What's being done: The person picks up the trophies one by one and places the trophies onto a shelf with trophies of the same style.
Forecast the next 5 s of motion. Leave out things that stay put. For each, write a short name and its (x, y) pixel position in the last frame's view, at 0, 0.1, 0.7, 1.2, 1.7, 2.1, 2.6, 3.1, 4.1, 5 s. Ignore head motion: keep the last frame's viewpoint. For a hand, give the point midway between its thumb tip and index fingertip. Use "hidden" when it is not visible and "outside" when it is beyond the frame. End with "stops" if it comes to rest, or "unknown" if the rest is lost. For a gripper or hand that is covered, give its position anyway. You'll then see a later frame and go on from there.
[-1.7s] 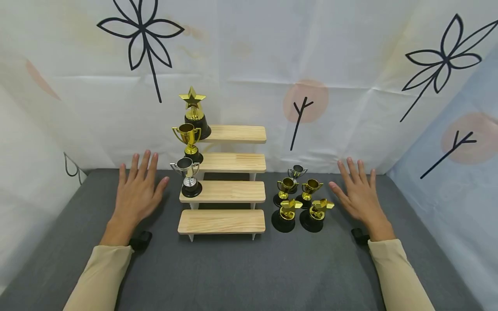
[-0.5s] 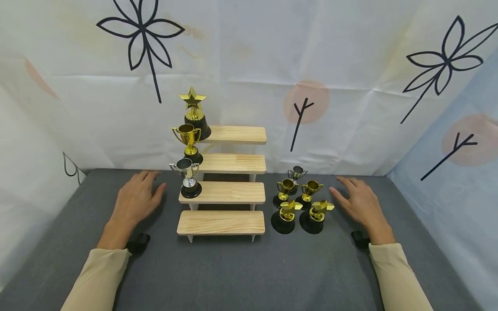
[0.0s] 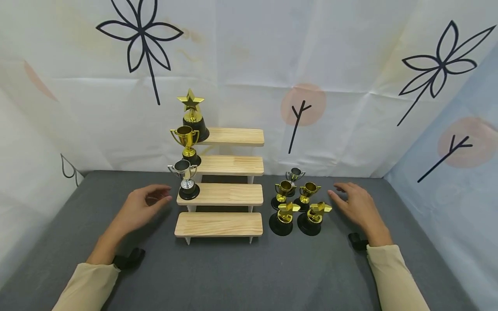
gold star trophy with black base: (313, 219) (313, 219) (313, 219) (313, 219) (313, 219) (313, 219) (313, 219) (313, 218) (317, 215) (329, 203)
left hand: (168, 194) (172, 199) (177, 222) stops
right hand: (333, 190) (332, 190) (331, 190) (329, 190) (329, 186) (331, 193) (323, 207) (318, 211) (323, 207) (338, 193)

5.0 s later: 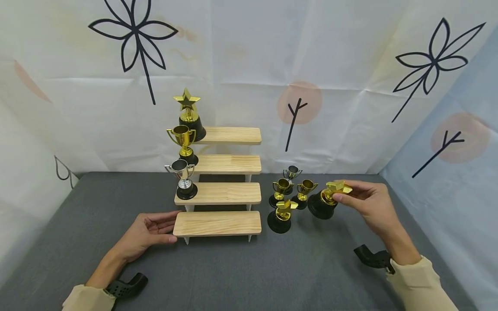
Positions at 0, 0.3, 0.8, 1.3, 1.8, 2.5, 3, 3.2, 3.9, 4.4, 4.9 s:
gold star trophy with black base: (326, 200) (328, 194) (325, 183) (316, 170) (305, 159) (289, 147) (276, 139) (273, 136) (249, 129) (236, 128) (227, 125)
right hand: (335, 190) (337, 185) (334, 173) (324, 157) (313, 145) (293, 133) (278, 124) (274, 122) (248, 115) (233, 112) (223, 109)

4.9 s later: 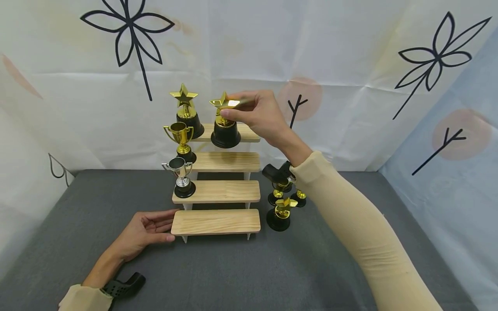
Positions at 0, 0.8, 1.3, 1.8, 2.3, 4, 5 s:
gold star trophy with black base: (226, 122) (221, 123) (219, 120) (219, 116) stops
right hand: (221, 105) (216, 107) (214, 105) (213, 103) (212, 102) (241, 97) (270, 130)

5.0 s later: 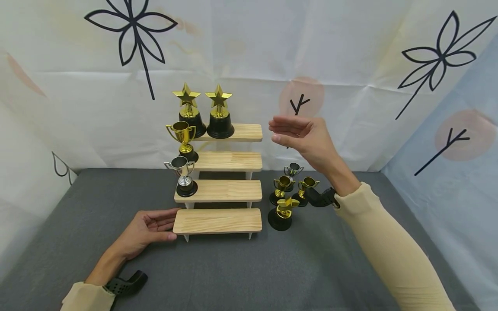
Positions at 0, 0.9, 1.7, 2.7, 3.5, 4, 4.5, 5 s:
right hand: (272, 129) (292, 163) (298, 187) (292, 199) (284, 205) (283, 205) (285, 205) (291, 200)

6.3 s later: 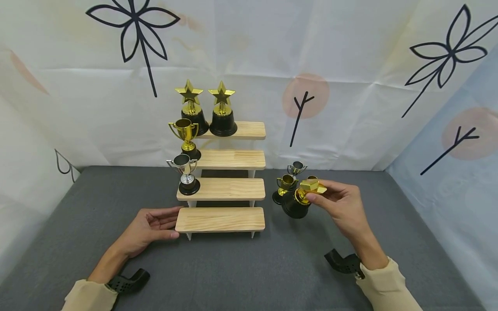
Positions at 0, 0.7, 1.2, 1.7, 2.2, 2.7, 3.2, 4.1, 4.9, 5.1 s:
gold star trophy with black base: (302, 198) (302, 181) (294, 166) (286, 152) (279, 144) (269, 133) (259, 127) (252, 123) (252, 119) (252, 119)
right hand: (308, 191) (308, 173) (299, 155) (289, 142) (281, 132) (269, 120) (256, 115) (249, 110) (250, 105) (250, 104)

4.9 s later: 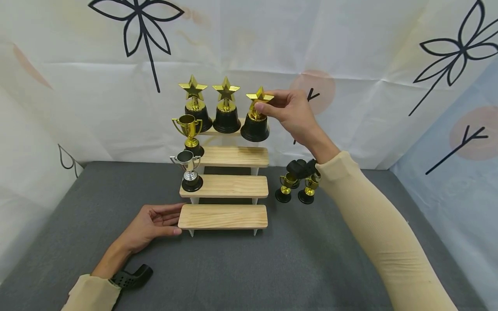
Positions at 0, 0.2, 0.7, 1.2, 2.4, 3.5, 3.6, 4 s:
right hand: (254, 101) (254, 100) (255, 98) (256, 95) (262, 95) (285, 115) (286, 119) (286, 134)

